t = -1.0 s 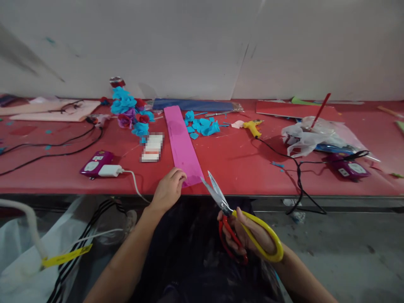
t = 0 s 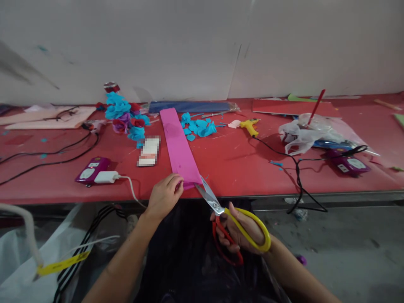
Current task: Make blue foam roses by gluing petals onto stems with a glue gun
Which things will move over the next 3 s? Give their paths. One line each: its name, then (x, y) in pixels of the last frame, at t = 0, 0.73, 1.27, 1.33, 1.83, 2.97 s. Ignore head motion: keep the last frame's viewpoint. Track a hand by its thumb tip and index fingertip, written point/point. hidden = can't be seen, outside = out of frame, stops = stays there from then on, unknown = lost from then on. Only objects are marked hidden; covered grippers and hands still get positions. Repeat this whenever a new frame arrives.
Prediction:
scissors with yellow and red handles: (223, 215) (220, 211) (220, 209) (220, 210) (217, 210) (213, 193)
left hand: (181, 183)/(183, 181) (190, 186)/(194, 177) (186, 183)/(192, 178) (186, 184)/(192, 179) (190, 185)/(193, 177) (187, 185)/(195, 177)
right hand: (229, 201)/(214, 221) (229, 197)/(209, 215) (225, 197)/(207, 210) (224, 198)/(206, 209) (215, 205)/(207, 215) (213, 183)/(206, 199)

